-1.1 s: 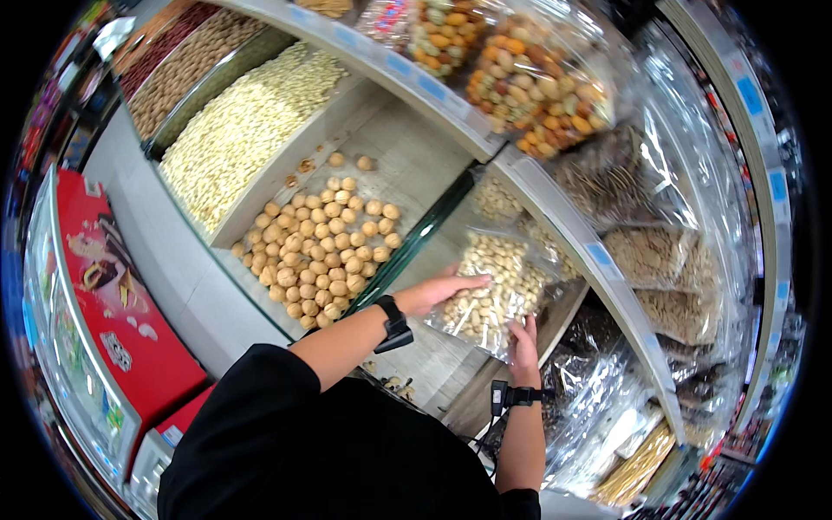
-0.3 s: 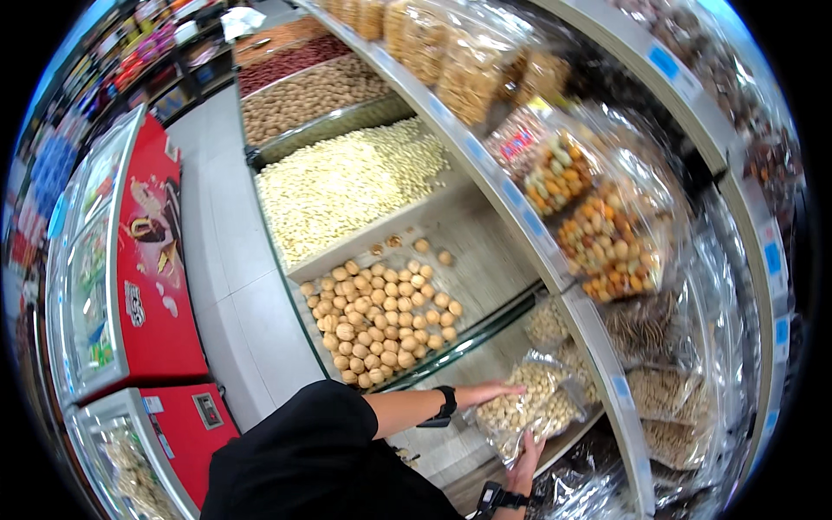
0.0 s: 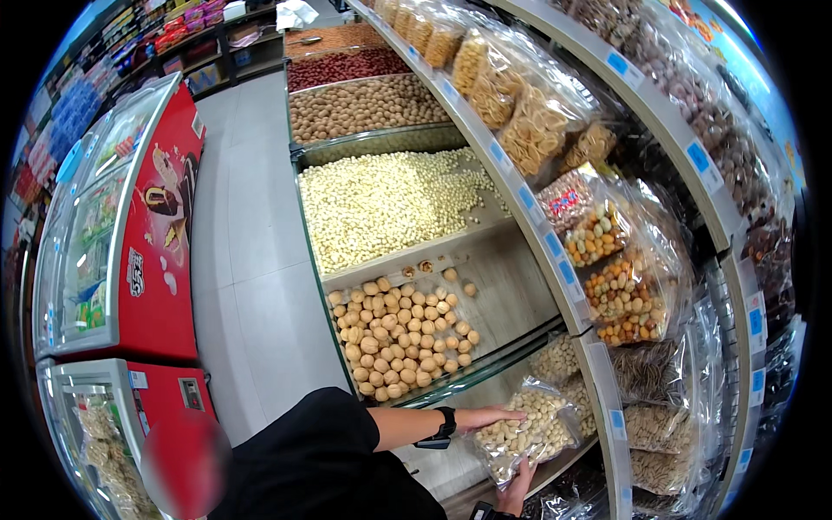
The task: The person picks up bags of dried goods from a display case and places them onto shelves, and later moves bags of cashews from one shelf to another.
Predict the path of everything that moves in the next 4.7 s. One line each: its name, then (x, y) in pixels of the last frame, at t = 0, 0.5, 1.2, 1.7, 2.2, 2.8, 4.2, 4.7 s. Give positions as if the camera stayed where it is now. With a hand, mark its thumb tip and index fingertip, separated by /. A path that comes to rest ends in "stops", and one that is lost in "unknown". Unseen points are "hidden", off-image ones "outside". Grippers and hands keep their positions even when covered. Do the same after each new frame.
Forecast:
clear bag of pistachios: (524, 433) (522, 448) outside (149, 484) (97, 469) (120, 503) outside outside
clear bag of pistachios: hidden hidden hidden hidden (87, 447) (104, 478) (103, 459) (104, 460)
left hand: (526, 414)/(526, 425) (508, 454)/(519, 435) outside/(303, 519) (132, 506)/(134, 476) (99, 484)/(102, 473) (117, 507)/(125, 506) (125, 516)/outside unknown
right hand: (524, 457)/(533, 447) (519, 474)/(528, 458) outside/(391, 504) (178, 496)/(171, 464) (100, 474)/(97, 452) (109, 489)/(110, 478) (106, 464)/(97, 444) (108, 459)/(100, 441)

